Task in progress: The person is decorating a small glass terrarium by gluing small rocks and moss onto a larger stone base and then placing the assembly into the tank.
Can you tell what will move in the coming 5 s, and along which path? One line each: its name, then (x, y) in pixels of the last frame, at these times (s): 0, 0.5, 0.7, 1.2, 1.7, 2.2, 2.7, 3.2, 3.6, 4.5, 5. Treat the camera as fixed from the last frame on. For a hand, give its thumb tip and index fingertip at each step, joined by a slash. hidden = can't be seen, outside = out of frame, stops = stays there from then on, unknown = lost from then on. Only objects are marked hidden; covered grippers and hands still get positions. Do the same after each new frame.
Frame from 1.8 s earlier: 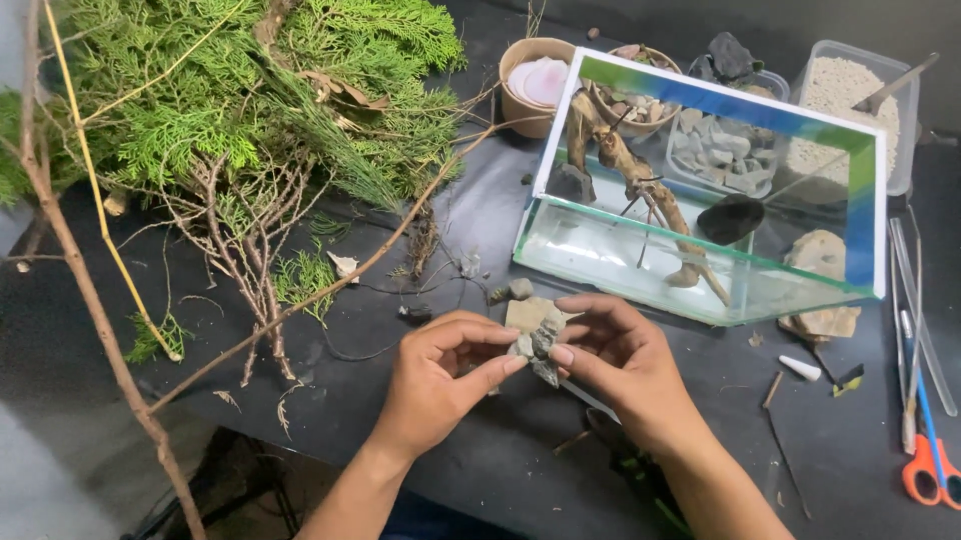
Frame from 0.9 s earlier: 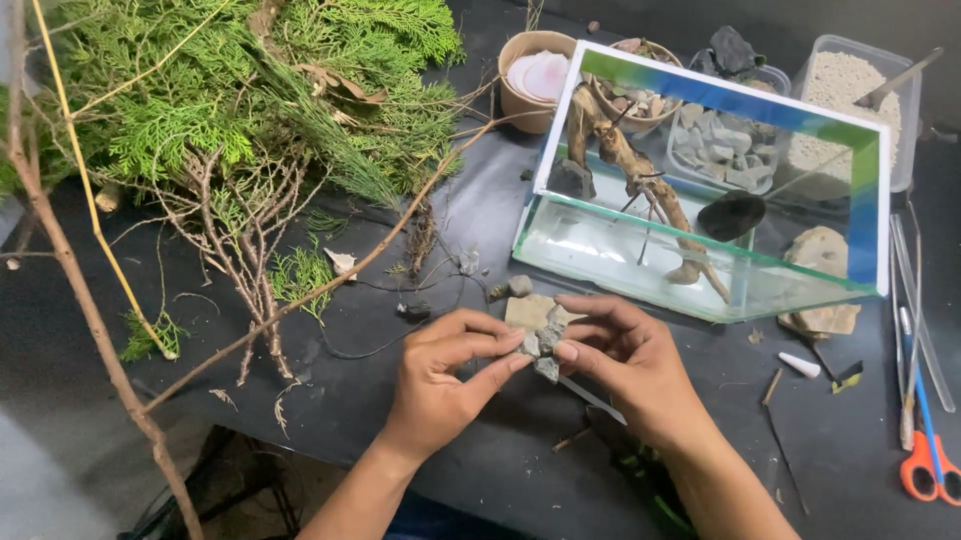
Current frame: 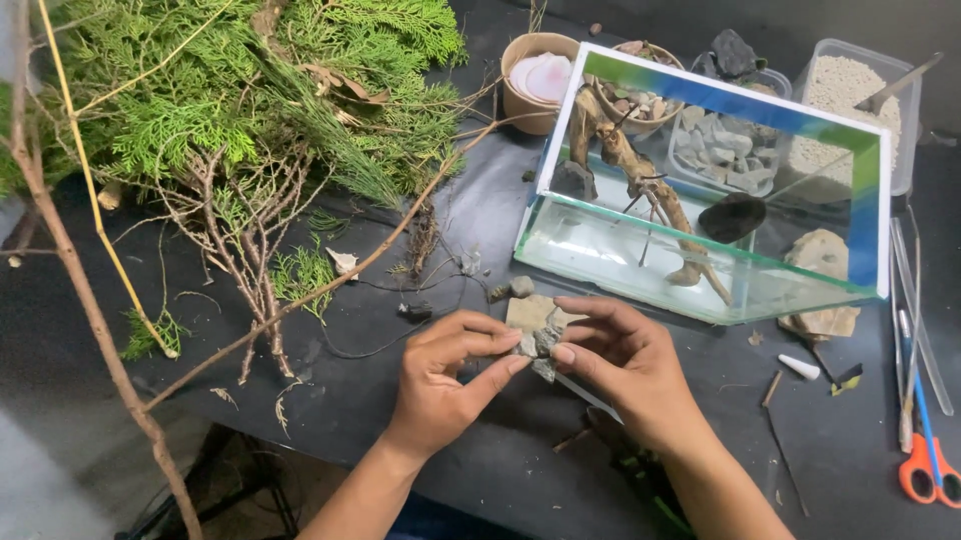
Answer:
left hand: (523, 358)/(520, 341) (521, 357)/(519, 339) (522, 357)/(520, 343) (522, 356)/(520, 348) (523, 355)/(521, 348) (521, 356)/(521, 340) (520, 358)/(522, 344) (525, 362)/(521, 335) (530, 373)/(520, 320) (540, 370)/(568, 321) (540, 368)/(562, 305)
right hand: (561, 351)/(558, 306) (560, 353)/(560, 312) (560, 354)/(561, 315) (557, 355)/(559, 317) (555, 356)/(558, 315) (559, 350)/(562, 311) (559, 351)/(561, 310) (561, 351)/(562, 309) (566, 353)/(582, 285) (569, 374)/(595, 278) (571, 371)/(591, 284)

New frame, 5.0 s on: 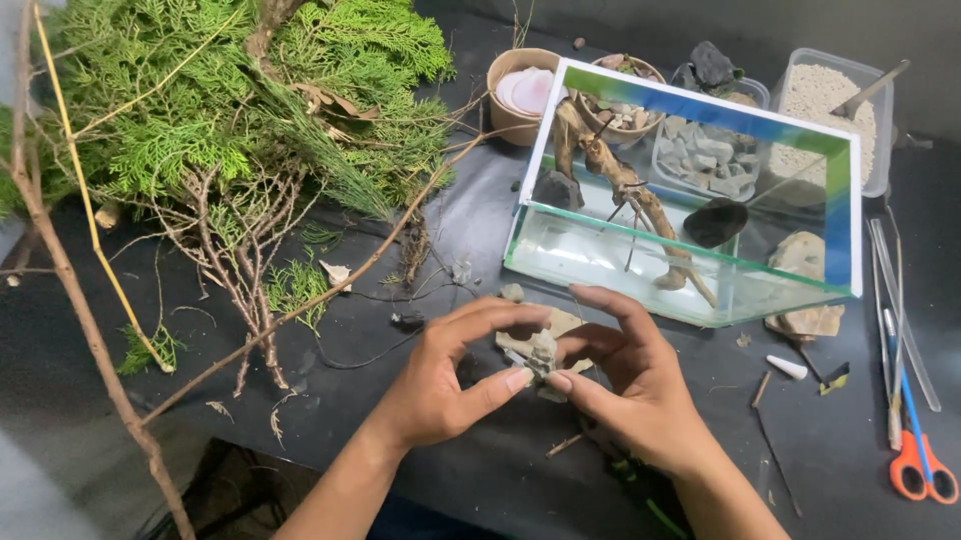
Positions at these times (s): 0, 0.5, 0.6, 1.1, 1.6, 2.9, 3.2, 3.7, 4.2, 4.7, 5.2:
light gray rock cluster: (538, 355) (535, 346) (535, 346) (518, 353) (511, 362) (536, 353) (536, 365) (532, 356) (521, 344) (520, 357) (527, 374)
dark gray rock piece: hidden hidden hidden hidden hidden (568, 355) (564, 357) (563, 362) (546, 352) (555, 346) (559, 351)
left hand: (525, 373)/(545, 311) (537, 369)/(529, 350) (536, 368)/(528, 351) (520, 357)/(514, 346) (521, 362)/(508, 348) (535, 385)/(532, 330) (522, 365)/(536, 344) (534, 384)/(524, 328) (521, 360)/(505, 305) (530, 371)/(507, 331) (537, 383)/(520, 362)
right hand: (558, 376)/(575, 290) (552, 375)/(571, 301) (553, 375)/(570, 304) (576, 347)/(572, 307) (567, 359)/(565, 316) (558, 372)/(570, 340) (554, 378)/(565, 345) (555, 382)/(562, 350) (557, 366)/(560, 345) (578, 367)/(573, 334) (575, 370)/(571, 341)

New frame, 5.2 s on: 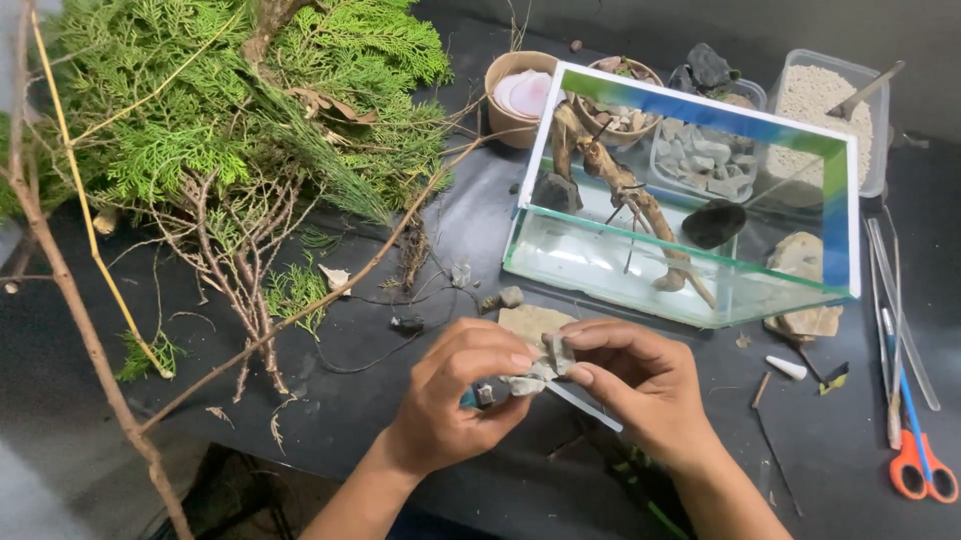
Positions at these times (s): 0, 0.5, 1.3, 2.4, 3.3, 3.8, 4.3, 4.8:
light gray rock cluster: (527, 378) (528, 386) (526, 396) (478, 372) (520, 396) (517, 412) (524, 412) (523, 370)
dark gray rock piece: (559, 354) (558, 358) (556, 371) (594, 360) (640, 351) stops
left hand: (538, 387)/(520, 366) (532, 393)/(521, 376) (534, 400)/(532, 381) (502, 380)/(487, 358) (531, 403)/(530, 384) (528, 436)/(533, 406) (527, 437)/(534, 405) (531, 395)/(532, 370)
right hand: (575, 373)/(571, 344) (575, 377)/(576, 355) (572, 382)/(554, 354) (597, 366)/(595, 351) (553, 407)/(547, 386) (545, 442)/(543, 418) (549, 436)/(548, 421) (550, 390)/(557, 383)

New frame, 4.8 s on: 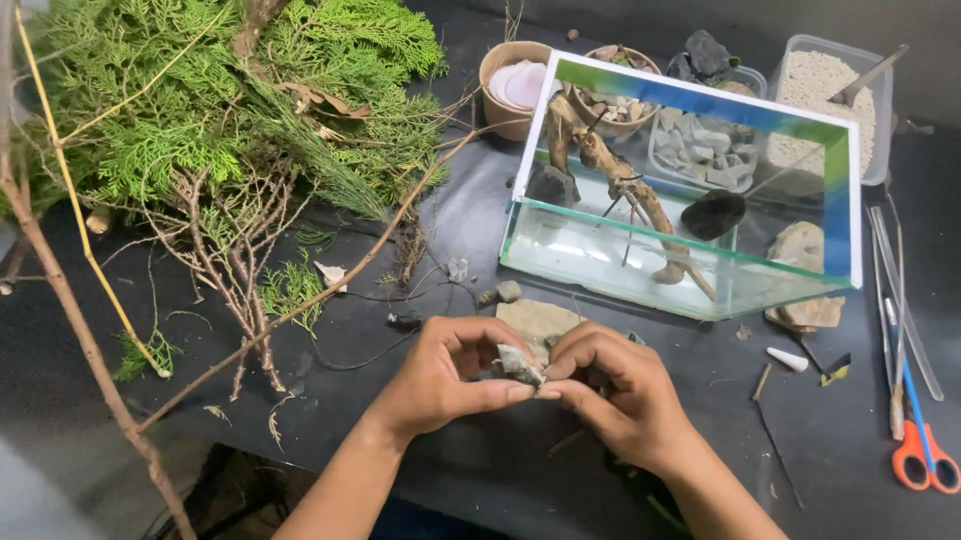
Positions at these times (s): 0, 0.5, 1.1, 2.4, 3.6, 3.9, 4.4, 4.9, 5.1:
light gray rock cluster: (518, 366) (520, 355) (522, 359) (524, 360) (523, 375) (484, 342) (456, 305) (440, 301) (442, 305)
left hand: (527, 391)/(528, 365) (530, 377)/(527, 358) (541, 364)/(529, 349) (539, 378)/(533, 354) (545, 393)/(532, 372) (507, 359)/(495, 341) (473, 322)/(468, 303) (463, 315)/(453, 295) (468, 319)/(453, 293)
right hand: (546, 386)/(553, 378) (550, 373)/(557, 373) (559, 363)/(555, 345) (564, 369)/(555, 356) (569, 352)/(559, 367) (591, 341)/(587, 345) (587, 346)/(575, 336) (532, 389)/(534, 393) (520, 397)/(520, 395)

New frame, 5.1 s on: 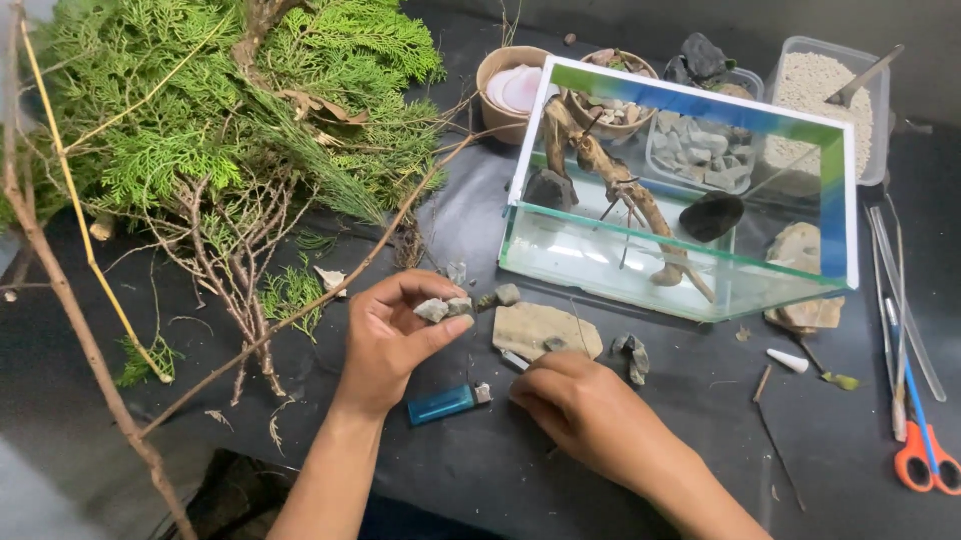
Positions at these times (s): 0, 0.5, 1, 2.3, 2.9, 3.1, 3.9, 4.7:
light gray rock cluster: (441, 309) (478, 343) (497, 358) (521, 360) (517, 372) (518, 361) (517, 349) (515, 346)
small gray stone: (554, 343) (557, 349) (575, 350) (555, 345) (555, 358) (566, 350) (556, 349) (549, 350)
left hand: (467, 322)/(451, 297) (499, 359)/(461, 259) (515, 378)/(508, 359) (540, 373)/(527, 353) (539, 385)/(528, 363) (536, 377)/(526, 355) (530, 369)/(525, 350) (530, 368)/(529, 349)
right hand: (519, 400)/(520, 399) (589, 367)/(547, 350) (587, 356)/(592, 330) (572, 363)/(564, 338) (577, 376)/(574, 332) (576, 371)/(573, 349) (566, 368)/(560, 333) (567, 362)/(560, 341)

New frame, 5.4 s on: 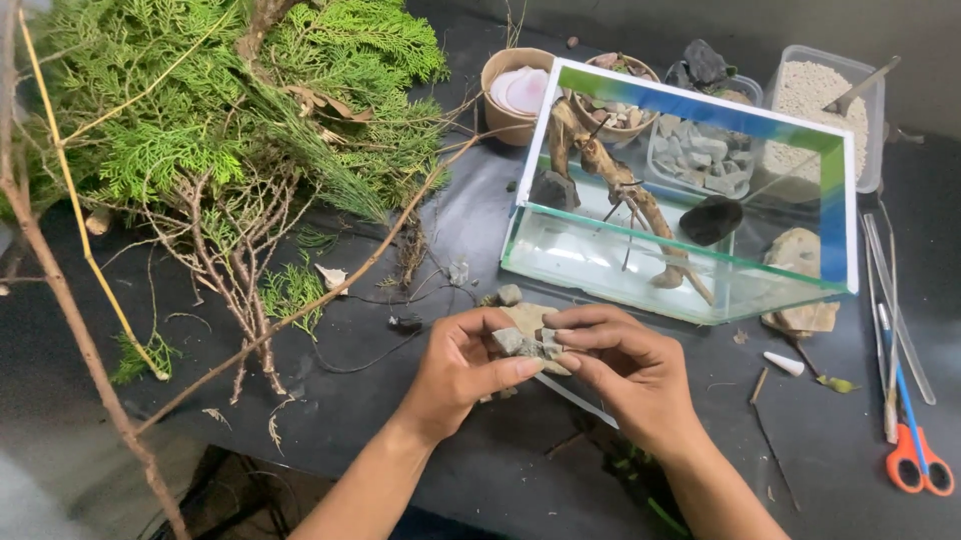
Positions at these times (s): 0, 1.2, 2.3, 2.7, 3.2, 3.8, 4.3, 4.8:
light gray rock cluster: (515, 343) (517, 378) (522, 348) (519, 346) stops

